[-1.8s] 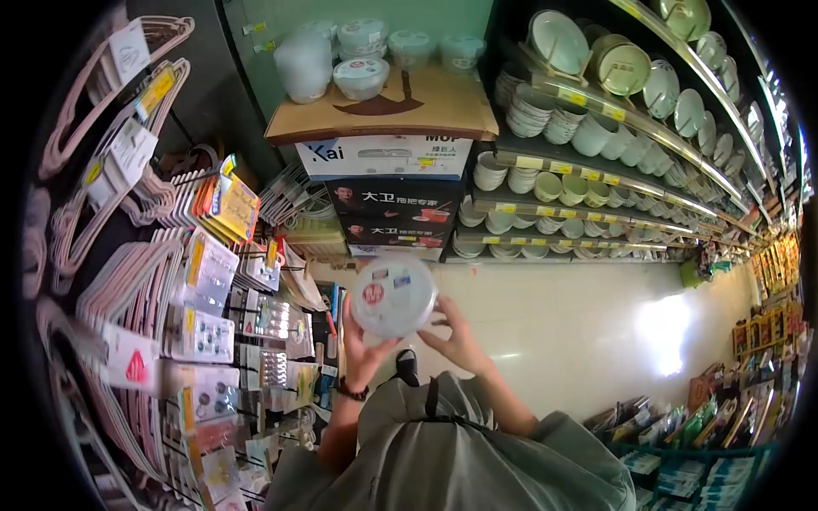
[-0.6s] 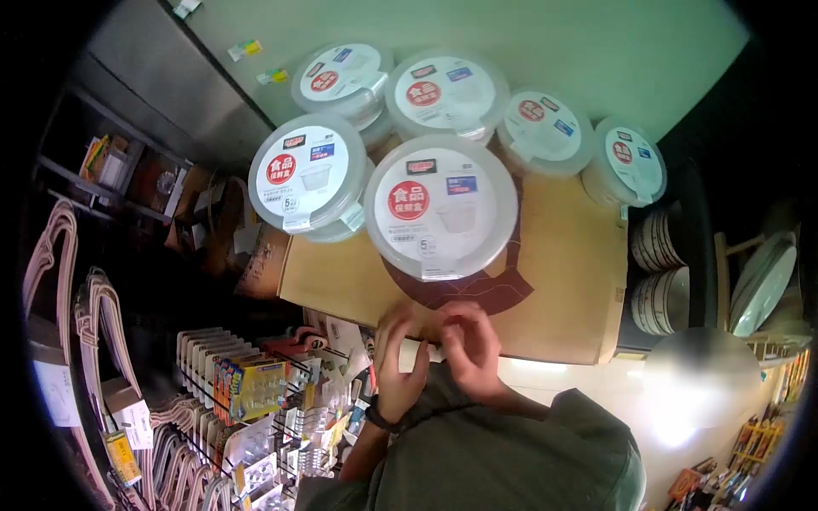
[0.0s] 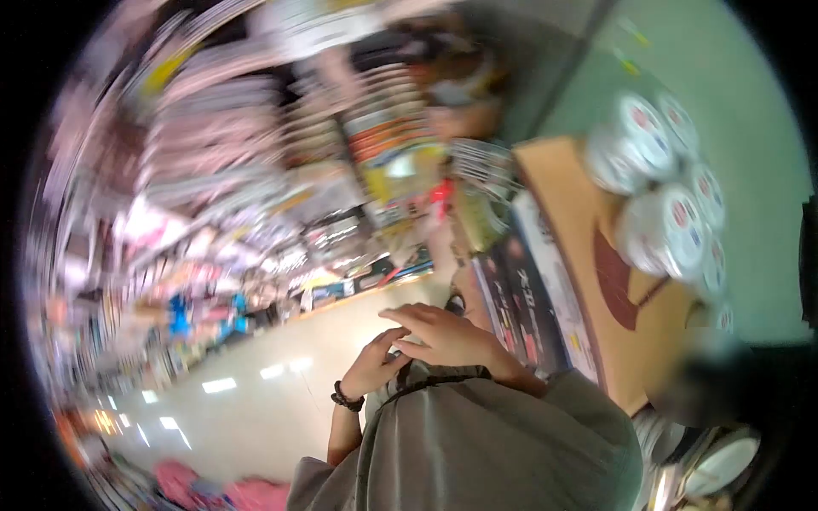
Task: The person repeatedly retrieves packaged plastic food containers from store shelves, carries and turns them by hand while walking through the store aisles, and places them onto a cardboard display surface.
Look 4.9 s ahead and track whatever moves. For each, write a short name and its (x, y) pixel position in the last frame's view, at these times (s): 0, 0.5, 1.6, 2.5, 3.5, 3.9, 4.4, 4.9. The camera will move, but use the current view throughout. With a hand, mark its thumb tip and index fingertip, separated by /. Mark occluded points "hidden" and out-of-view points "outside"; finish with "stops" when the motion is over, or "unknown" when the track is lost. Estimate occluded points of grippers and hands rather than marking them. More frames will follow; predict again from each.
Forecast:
left hand: (407, 356)/(408, 329) (294, 459)/(281, 448) (202, 474)/(202, 471) (135, 457)/(135, 455) (103, 447)/(103, 447) (105, 440)/(105, 439) (101, 442)/(102, 442) (94, 441)/(94, 442)
right hand: (400, 345)/(385, 313) (302, 471)/(290, 462) (181, 478)/(184, 476) (127, 457)/(129, 457) (100, 444)/(101, 444) (100, 438)/(101, 439) (94, 439)/(95, 440) (90, 436)/(91, 436)

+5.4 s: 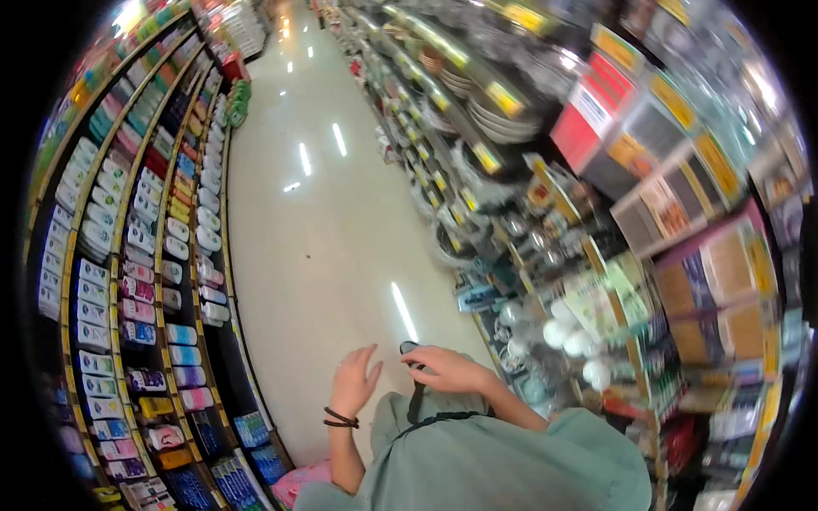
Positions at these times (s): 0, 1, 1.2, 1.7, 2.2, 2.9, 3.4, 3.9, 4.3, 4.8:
round clear plastic food container pack: hidden hidden hidden (418, 17) (418, 17) hidden hidden (345, 16) (317, 26) (276, 42)
left hand: (379, 363)/(373, 344) (303, 101)/(301, 95) (313, 86)/(312, 81) (324, 63)/(325, 61) (339, 32)/(343, 29) (411, 22)/(415, 22) (393, 17)/(396, 19) (334, 14)/(339, 16) (305, 28)/(309, 30) (265, 47)/(267, 48)
right hand: (413, 372)/(406, 359) (325, 99)/(324, 99) (336, 87)/(335, 89) (351, 58)/(350, 60) (370, 18)/(380, 21) (408, 24)/(415, 31) (399, 24)/(409, 28) (349, 17)/(358, 20) (324, 25)/(334, 27) (285, 41)/(294, 45)

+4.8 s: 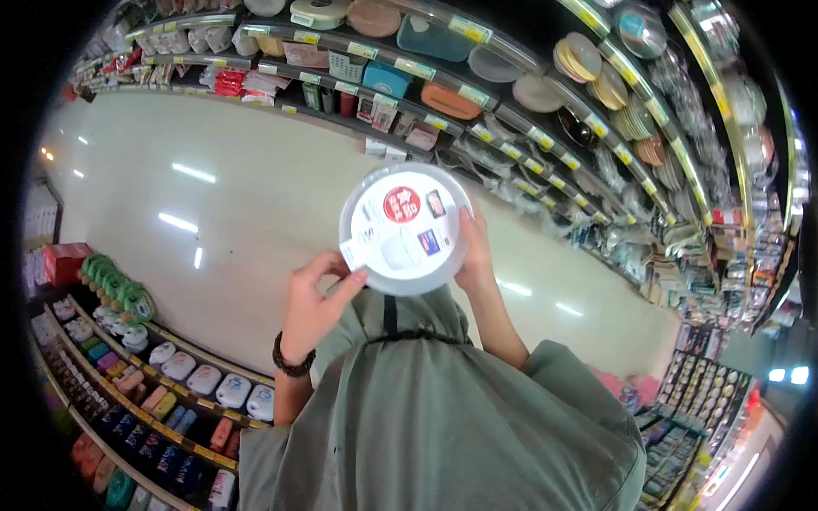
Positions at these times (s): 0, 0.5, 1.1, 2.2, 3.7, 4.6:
round clear plastic food container pack: (405, 229) (423, 405) (390, 465) (606, 412) (680, 359) (698, 361)
left hand: (362, 274)/(354, 268) (378, 443)/(372, 438) (356, 499)/(338, 425) (567, 405)/(588, 359) (672, 355)/(678, 344) (698, 356)/(695, 346)
right hand: (456, 211)/(442, 187) (479, 356)/(444, 341) (462, 431)/(420, 407) (620, 426)/(621, 401) (675, 372)/(673, 365) (695, 368)/(689, 370)

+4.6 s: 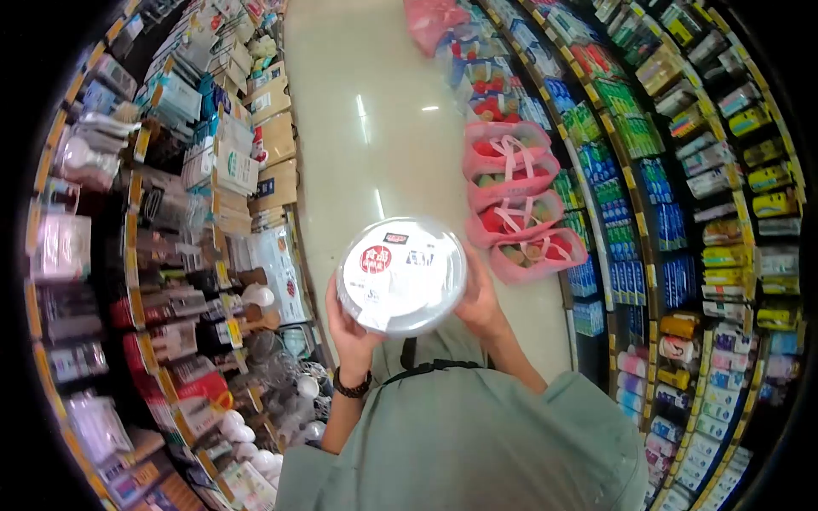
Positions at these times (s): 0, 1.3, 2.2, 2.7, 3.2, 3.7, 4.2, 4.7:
round clear plastic food container pack: (401, 277) outside outside outside outside outside outside outside
left hand: (390, 329)/(339, 271) outside outside outside outside outside outside outside
right hand: (455, 308)/(452, 237) outside outside outside outside outside outside outside

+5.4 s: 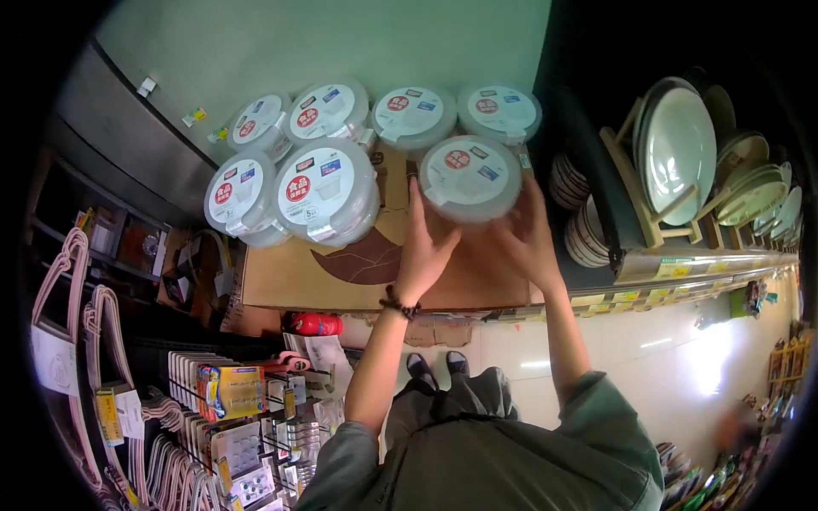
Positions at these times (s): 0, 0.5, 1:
round clear plastic food container pack: (322, 188) (322, 188) (343, 237)
round clear plastic food container pack: (469, 179) (446, 180) (446, 180)
left hand: (457, 228)/(417, 179) (283, 242)/(255, 223) (333, 320)/(272, 288)
right hand: (499, 222)/(527, 177) (368, 221)/(390, 175) (381, 243)/(391, 200)

